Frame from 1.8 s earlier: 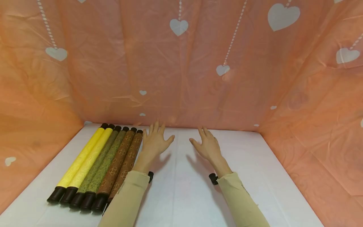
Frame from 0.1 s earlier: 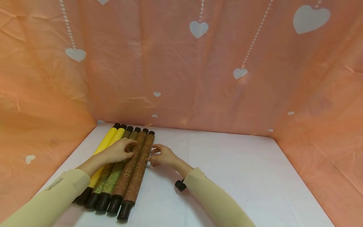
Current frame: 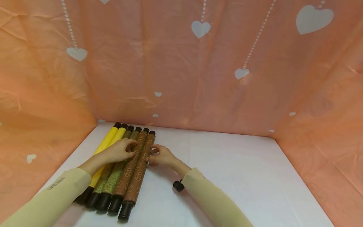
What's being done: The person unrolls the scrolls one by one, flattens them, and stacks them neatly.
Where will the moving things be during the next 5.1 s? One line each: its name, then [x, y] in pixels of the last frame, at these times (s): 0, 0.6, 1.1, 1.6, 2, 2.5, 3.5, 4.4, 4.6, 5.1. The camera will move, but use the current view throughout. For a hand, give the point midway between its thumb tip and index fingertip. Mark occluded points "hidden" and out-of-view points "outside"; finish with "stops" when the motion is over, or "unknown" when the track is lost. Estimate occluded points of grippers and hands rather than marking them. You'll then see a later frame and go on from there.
brown patterned scroll: [136, 165] [138, 165] [143, 166] [162, 169] [182, 172] [200, 176] [202, 179] [203, 180] stops
left hand: [134, 149] [136, 151] [143, 152] [160, 155] [178, 159] [196, 163] [197, 167] [194, 168] [194, 169] [191, 169]
right hand: [146, 153] [143, 153] [150, 153] [167, 153] [185, 155] [202, 159] [204, 164] [208, 162] [210, 164] [213, 163]

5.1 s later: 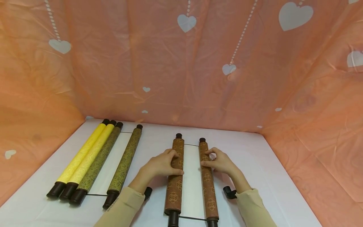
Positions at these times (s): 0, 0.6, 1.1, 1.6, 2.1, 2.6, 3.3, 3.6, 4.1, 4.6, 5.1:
left hand: [180, 165] [176, 163] [174, 162] [170, 159] [168, 159] [162, 162] [159, 164] [158, 167] [148, 165] [146, 164] [142, 165]
right hand: [201, 159] [206, 157] [207, 160] [212, 157] [219, 157] [223, 159] [227, 159] [230, 165] [232, 166] [236, 167] [239, 169]

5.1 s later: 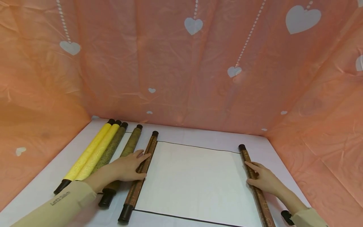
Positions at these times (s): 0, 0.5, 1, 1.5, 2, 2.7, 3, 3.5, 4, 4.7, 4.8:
brown patterned scroll: [197, 178] [197, 178] [197, 178] [197, 178] [197, 178] [197, 176] [198, 171] [196, 162] [194, 159] stops
left hand: [146, 165] [141, 166] [141, 168] [139, 167] [139, 166] [137, 163] [139, 157] [139, 150] stops
right hand: [244, 171] [248, 172] [250, 174] [252, 173] [255, 172] [253, 170] [252, 163] [246, 155] [242, 152] stops

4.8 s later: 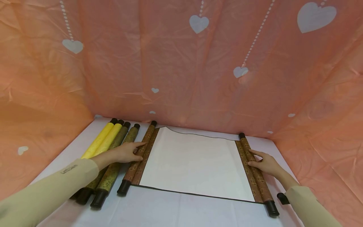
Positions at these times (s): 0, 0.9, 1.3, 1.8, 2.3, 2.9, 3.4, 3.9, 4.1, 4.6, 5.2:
green patterned scroll: [113, 159] [113, 159] [113, 159] [113, 159] [113, 159] [117, 160] [117, 161] [118, 160] [120, 159] [118, 154] [120, 142]
left hand: [142, 152] [138, 151] [126, 148] [116, 153] [114, 155] [115, 153] [116, 153] [118, 152] [117, 153] [113, 148] [115, 135]
right hand: [247, 157] [236, 156] [205, 155] [162, 155] [139, 156] [127, 159] [122, 158] [123, 155] [124, 155] [122, 150] [127, 138]

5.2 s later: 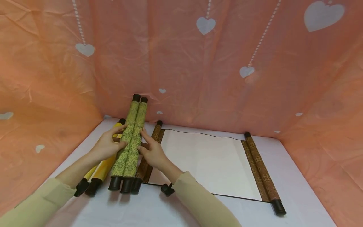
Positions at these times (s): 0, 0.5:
green patterned scroll: [131, 140] [155, 142]
left hand: [125, 134] [148, 137]
right hand: [136, 137] [162, 138]

